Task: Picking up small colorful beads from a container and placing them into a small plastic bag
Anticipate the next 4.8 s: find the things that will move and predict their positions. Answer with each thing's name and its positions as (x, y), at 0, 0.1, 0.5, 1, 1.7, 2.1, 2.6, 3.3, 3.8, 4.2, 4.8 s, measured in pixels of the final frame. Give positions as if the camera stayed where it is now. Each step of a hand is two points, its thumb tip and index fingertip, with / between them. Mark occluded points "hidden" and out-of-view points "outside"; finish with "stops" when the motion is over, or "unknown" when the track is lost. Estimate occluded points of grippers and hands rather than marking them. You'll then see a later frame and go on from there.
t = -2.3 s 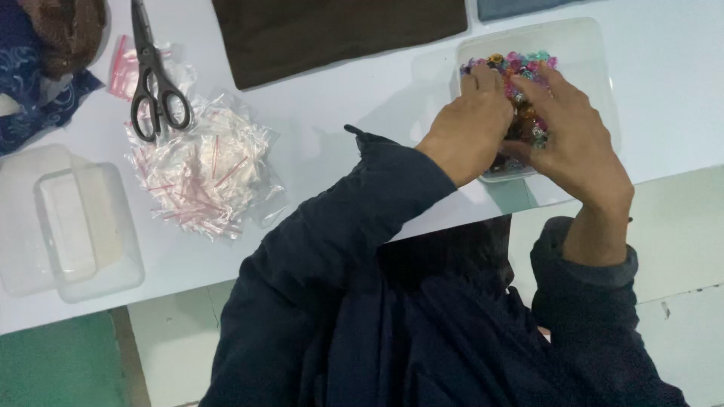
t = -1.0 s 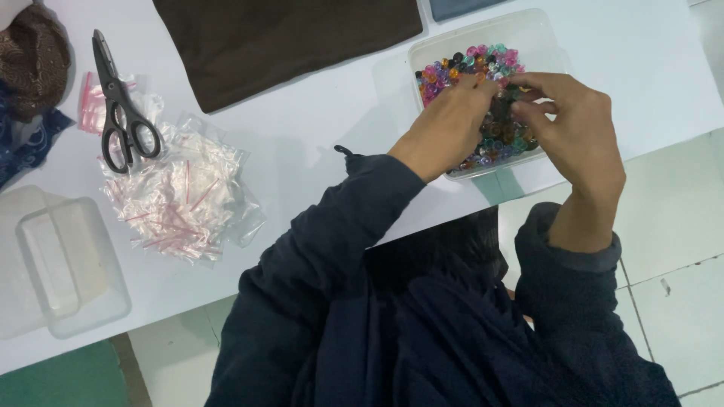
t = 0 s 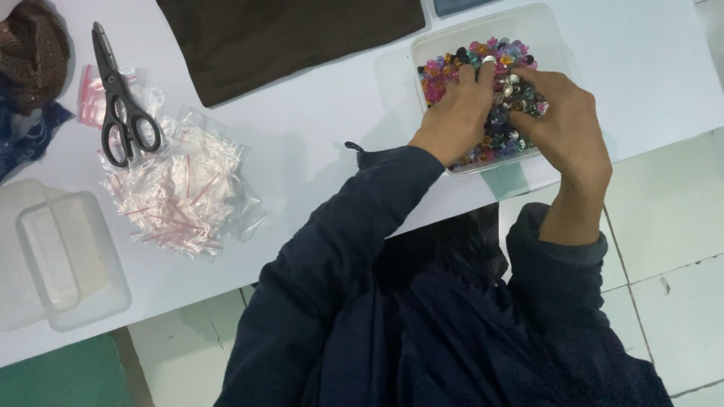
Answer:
translucent teal bead: hidden hidden hidden hidden hidden (444, 91) (319, 134) (323, 131) stops
left hand: (468, 117)/(491, 69) (467, 118)/(493, 68) (485, 119)/(504, 67) (473, 106)/(473, 110) (488, 109)/(487, 97) (437, 95)/(430, 91) (309, 138)/(311, 136) (313, 137)/(316, 118) (435, 106)/(442, 105) (443, 101)/(445, 110) (343, 119)/(348, 113)
right hand: (515, 118)/(515, 70) (517, 118)/(516, 68) (521, 99)/(523, 70) (503, 122)/(496, 108) (501, 106)/(502, 98) (442, 96)/(443, 87) (317, 139)/(317, 133) (327, 144)/(324, 127) (453, 117)/(447, 100) (463, 112)/(467, 121) (353, 117)/(348, 109)

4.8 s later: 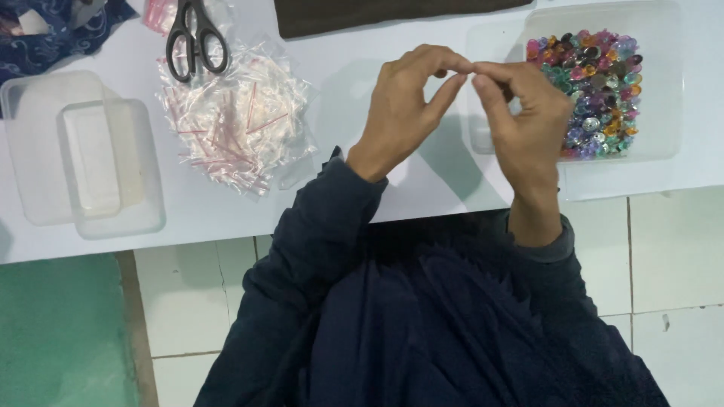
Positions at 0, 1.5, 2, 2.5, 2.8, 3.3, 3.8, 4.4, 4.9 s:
translucent teal bead: (471, 71) (412, 98) stops
translucent teal bead: hidden hidden hidden hidden hidden (457, 79) (406, 88) (417, 100) (417, 100)
left hand: (466, 75)/(471, 70) (542, 85)/(556, 80) (541, 85)/(548, 95) (543, 90)/(550, 97) (542, 91)/(560, 85) (451, 81)/(462, 71) (398, 95)/(407, 71) (529, 108)/(537, 99) (550, 106)/(547, 120)
right hand: (478, 75)/(473, 65) (580, 82)/(577, 76) (575, 94)/(585, 105) (584, 105)/(579, 95) (585, 104)/(581, 85) (469, 92)/(457, 84) (417, 96)/(406, 76) (544, 129)/(540, 123) (567, 129)/(565, 120)

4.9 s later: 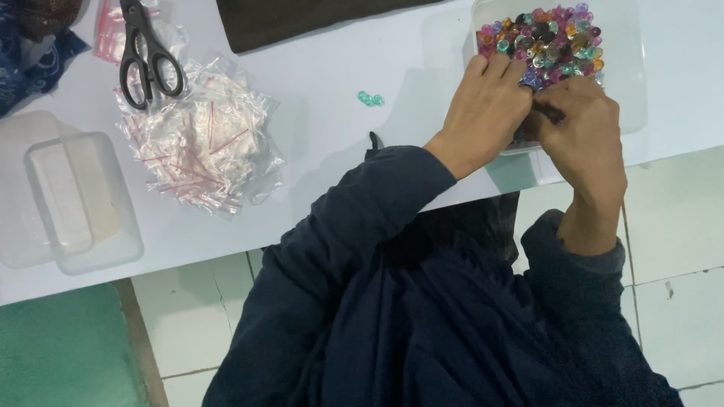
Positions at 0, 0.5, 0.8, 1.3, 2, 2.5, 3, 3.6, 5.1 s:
translucent teal bead: hidden (467, 84) (378, 93) (370, 92) (373, 93) (373, 93) (373, 93) hidden hidden
left hand: (512, 94)/(511, 109) (466, 90)/(455, 85) (373, 97)/(375, 97) (369, 110)/(361, 90) (469, 80)/(476, 65) (501, 61)/(507, 82) (503, 69)/(523, 59) (368, 104)/(372, 103) (390, 107)/(386, 84)
right hand: (532, 116)/(529, 107) (471, 82)/(462, 71) (382, 95)/(369, 85) (379, 92)/(362, 79) (500, 63)/(496, 53) (535, 83)/(540, 95) (536, 76)/(526, 59) (380, 98)/(370, 91) (405, 118)/(394, 100)

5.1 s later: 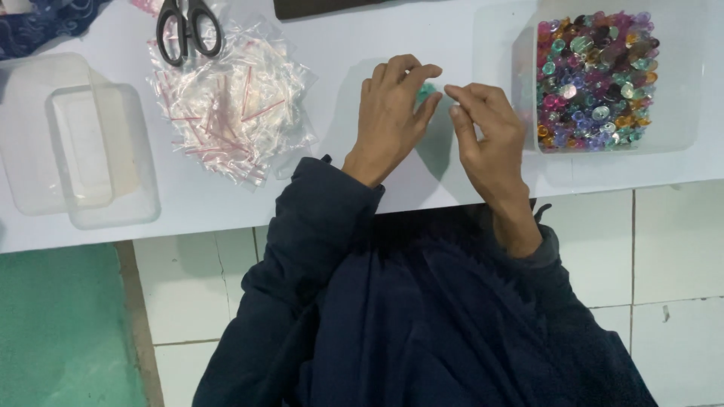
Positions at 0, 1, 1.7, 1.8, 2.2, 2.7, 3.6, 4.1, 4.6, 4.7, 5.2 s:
translucent teal bead: hidden hidden hidden hidden hidden hidden (607, 75) (430, 88) (425, 88) hidden hidden
left hand: (436, 95)/(436, 70) (534, 64)/(539, 66) (405, 87)/(409, 81) (398, 88)/(403, 81) (401, 86)/(409, 80) (515, 72)/(531, 61) (601, 84)/(590, 92) (421, 84)/(432, 71) (415, 107)/(417, 83) stops
right hand: (457, 107)/(448, 86) (580, 71)/(556, 54) (422, 89)/(418, 81) (417, 90)/(413, 82) (434, 86)/(428, 70) (652, 128)/(657, 122) (616, 74)/(618, 70) (438, 92)/(428, 82) (432, 93)/(421, 71) (432, 95)/(422, 73) (433, 102)/(424, 74)

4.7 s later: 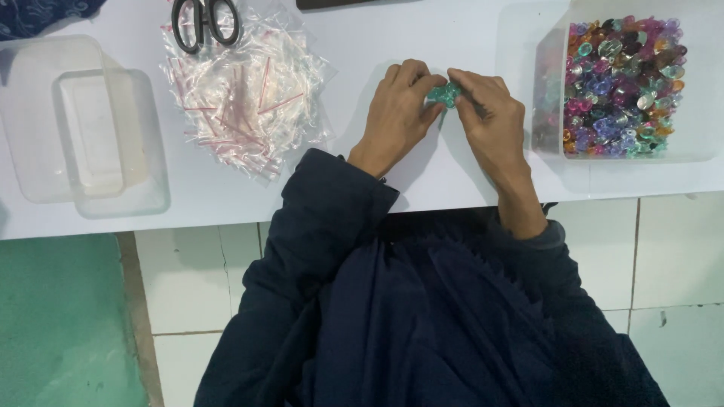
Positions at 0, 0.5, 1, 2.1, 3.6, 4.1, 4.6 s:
translucent teal bead: hidden hidden hidden hidden (478, 97) (459, 89) hidden
left hand: (438, 105)/(442, 82) (440, 104)/(444, 83) (439, 104)/(443, 82) (534, 95)/(545, 81) (439, 105)/(438, 71) (447, 107)/(448, 82) (450, 108)/(450, 83)
right hand: (460, 96)/(451, 72) (460, 102)/(453, 74) (457, 105)/(451, 77) (563, 119)/(560, 107) (482, 101)/(470, 83) (471, 96)/(456, 75) (477, 97)/(461, 76)

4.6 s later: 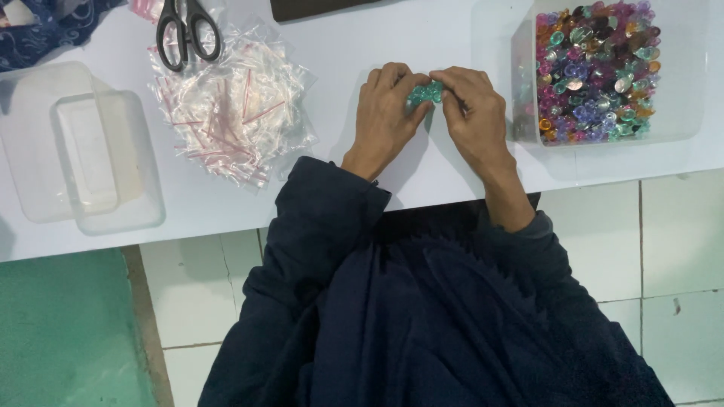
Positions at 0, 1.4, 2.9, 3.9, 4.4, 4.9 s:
left hand: (428, 105)/(424, 81) (550, 82)/(555, 80) (431, 99)/(424, 78) (551, 30)/(555, 42) (546, 38)/(547, 47) (502, 67)/(517, 62)
right hand: (449, 92)/(432, 73) (584, 86)/(577, 75) (435, 87)/(432, 73) (585, 44)/(583, 54) (566, 51)/(568, 51) (529, 78)/(532, 57)

